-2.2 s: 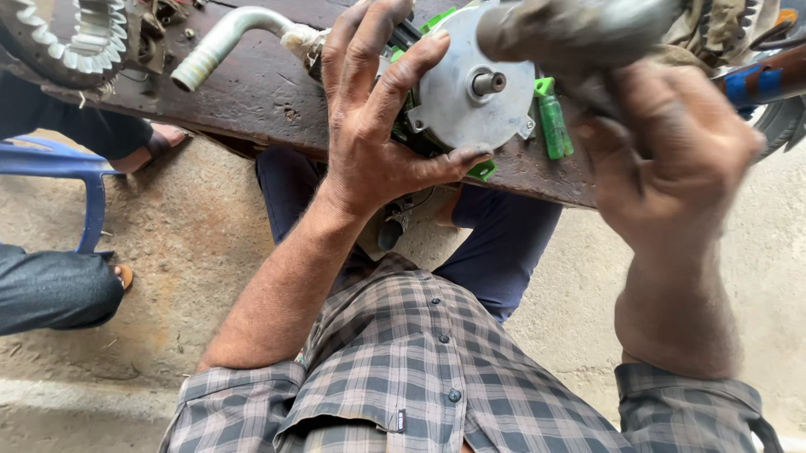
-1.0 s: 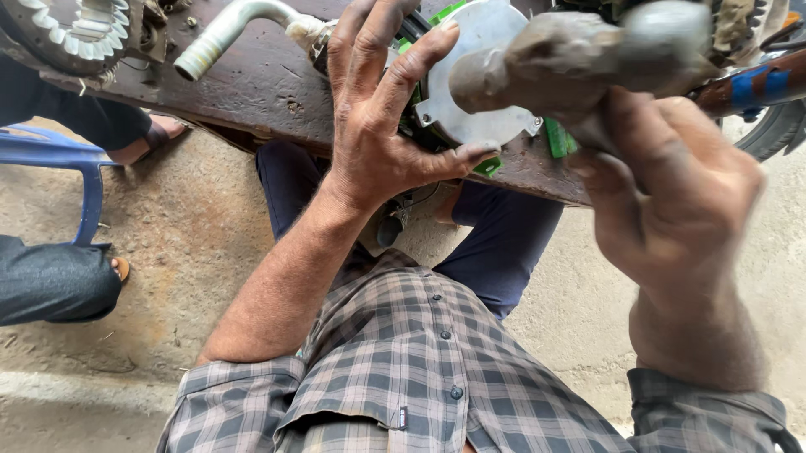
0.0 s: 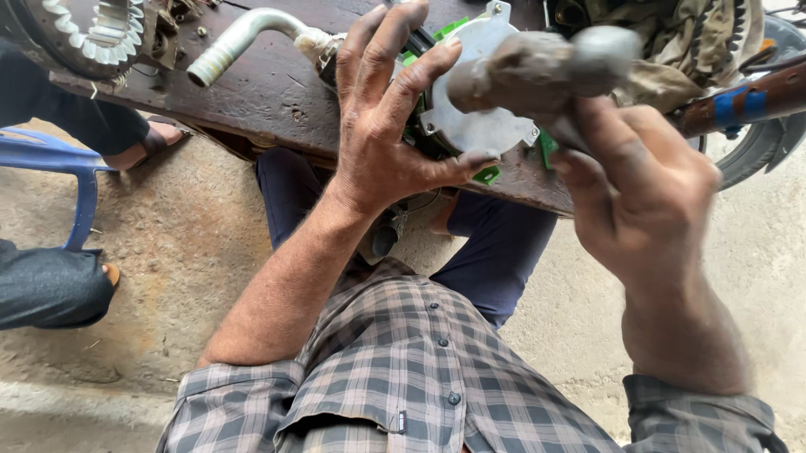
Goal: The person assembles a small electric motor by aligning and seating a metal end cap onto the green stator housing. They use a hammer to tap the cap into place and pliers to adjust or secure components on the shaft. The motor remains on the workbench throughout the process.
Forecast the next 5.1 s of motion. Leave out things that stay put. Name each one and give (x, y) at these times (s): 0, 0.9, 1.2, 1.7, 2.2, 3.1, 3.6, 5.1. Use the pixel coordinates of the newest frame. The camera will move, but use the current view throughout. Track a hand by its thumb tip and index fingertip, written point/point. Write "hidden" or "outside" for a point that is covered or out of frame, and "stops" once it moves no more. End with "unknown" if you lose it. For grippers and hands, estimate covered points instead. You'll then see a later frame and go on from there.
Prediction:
ball-peen hammer with metal handle: (557, 98) (541, 128) (713, 81) (590, 93) (652, 70) (575, 134) (632, 111) (583, 82)
right hand: (558, 145)/(575, 84) (558, 173)/(576, 120) (645, 155)/(697, 94) (589, 146)/(622, 85) (632, 129)/(662, 71) (589, 173)/(606, 121) (605, 166)/(637, 116) (578, 124)/(608, 71)

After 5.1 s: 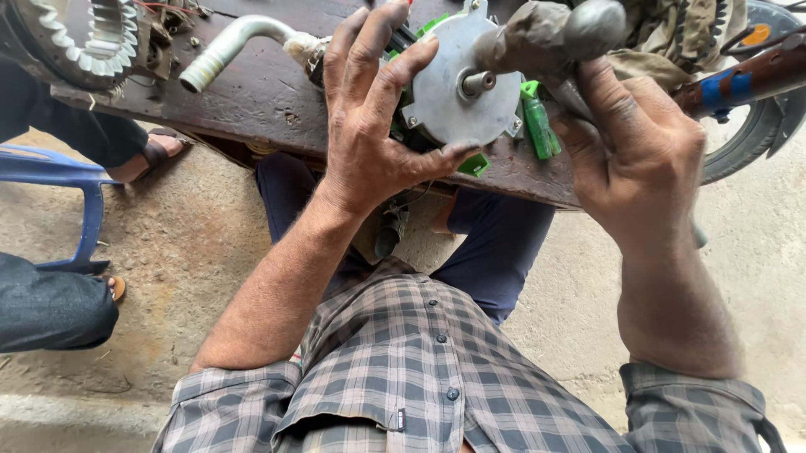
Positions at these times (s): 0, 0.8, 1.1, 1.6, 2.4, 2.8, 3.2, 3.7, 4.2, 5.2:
ball-peen hammer with metal handle: (564, 69) (565, 126) (568, 131) (650, 134) (552, 119) (652, 62) (607, 60) (565, 75) (607, 119) (571, 85)
green electric pump motor with silver end cap: (443, 83) (439, 88) (441, 90) (431, 99) (443, 88) stops
left hand: (469, 151)/(430, 51) (452, 146)/(428, 47) (447, 147)/(431, 44) (429, 199)/(414, 46) (459, 178)/(443, 42) (461, 127)/(443, 50) (459, 126)/(444, 56) (452, 125)/(432, 57) (446, 132)/(428, 66) (454, 134)/(431, 70)
right hand: (563, 112)/(588, 57) (563, 145)/(570, 104) (567, 149)/(559, 114) (625, 181)/(649, 113) (575, 136)/(566, 103) (637, 113)/(668, 70) (596, 105)/(620, 59) (581, 118)/(600, 69) (591, 124)/(612, 86) (578, 115)/(599, 64)

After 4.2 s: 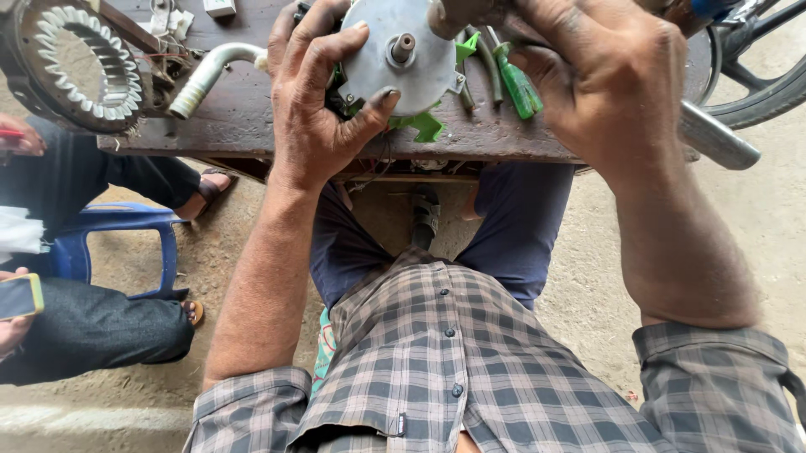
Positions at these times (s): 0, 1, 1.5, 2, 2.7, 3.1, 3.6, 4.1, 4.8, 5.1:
ball-peen hammer with metal handle: (535, 35) (488, 10) (501, 62) (497, 64) (490, 75) (520, 43) outside outside outside outside
left hand: (400, 97)/(364, 36) (407, 97)/(368, 39) (371, 80)/(363, 45) (374, 79)/(367, 46) (374, 77)/(366, 43) (374, 81)/(368, 44) (379, 76)/(368, 36) (387, 84)/(373, 36) (389, 77)/(349, 31) (404, 82)/(334, 17)
right hand: (526, 46)/outside (511, 40)/outside (514, 86)/(512, 36) (518, 84)/(507, 41) (493, 97)/(487, 49) (541, 65)/(532, 14) (524, 40)/outside (496, 15)/outside (493, 4)/outside outside

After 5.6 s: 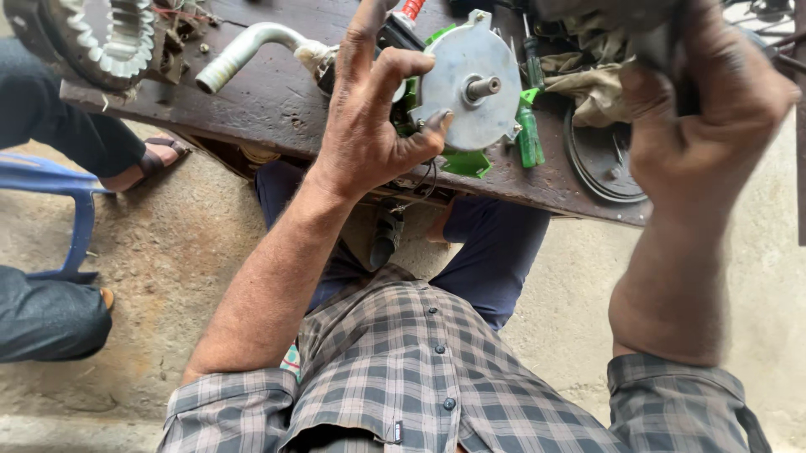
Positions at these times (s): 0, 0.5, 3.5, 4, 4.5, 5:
ball-peen hammer with metal handle: (640, 28) (596, 81) (581, 143) stops
green electric pump motor with silver end cap: (446, 88) (443, 91) (417, 124) (423, 115) (431, 109) (417, 106)
right hand: (627, 57)/(660, 6) (595, 116)/(623, 61) (480, 122)/(482, 154) (478, 120)/(481, 126) (499, 114)/(487, 141) (511, 122)/(511, 126)

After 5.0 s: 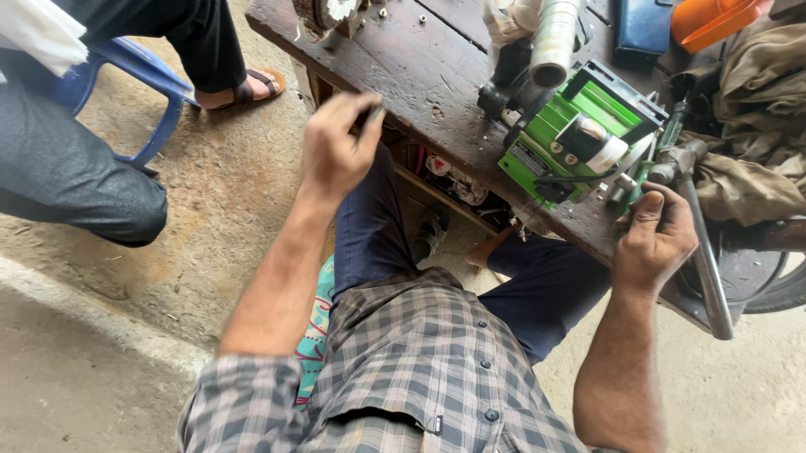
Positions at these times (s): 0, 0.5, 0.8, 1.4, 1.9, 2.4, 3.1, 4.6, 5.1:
small metal screw: hidden hidden (466, 136) (539, 262) (610, 204) (609, 196) stops
left hand: (380, 109)/(380, 98) (442, 10)/(427, 10) (449, 126)/(459, 132) (514, 259)/(520, 266) (467, 232)/(468, 238) (448, 220)/(451, 226) (438, 215)/(441, 221) (395, 53)/(388, 38) (329, 58)/(316, 43)
right hand: (649, 188)/(640, 190) (614, 215)/(625, 209) (592, 268)/(608, 255) (533, 275)/(550, 263) (586, 209)/(605, 203) (586, 207)/(605, 198) (584, 198)/(587, 209) (516, 236)/(525, 232) (380, 55)/(385, 25)

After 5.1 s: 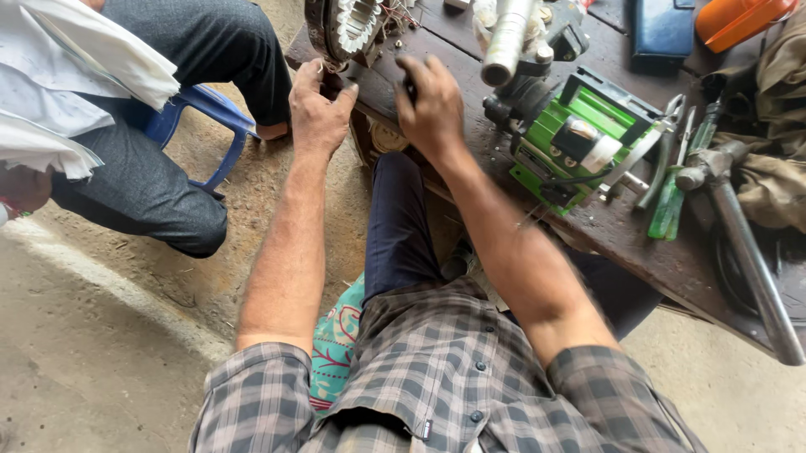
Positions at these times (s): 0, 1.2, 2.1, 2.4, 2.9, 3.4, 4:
small metal screw: hidden (724, 181) (665, 136) stops
left hand: (352, 87)/(341, 75) (385, 134)/(381, 126) (443, 153)/(461, 138) stops
right hand: (394, 81)/(397, 55) (720, 189)/(718, 184) (664, 140)/(667, 139) (657, 139)/(670, 137) (662, 137)/(671, 132) (664, 134)/(670, 135) (659, 136)/(663, 144)

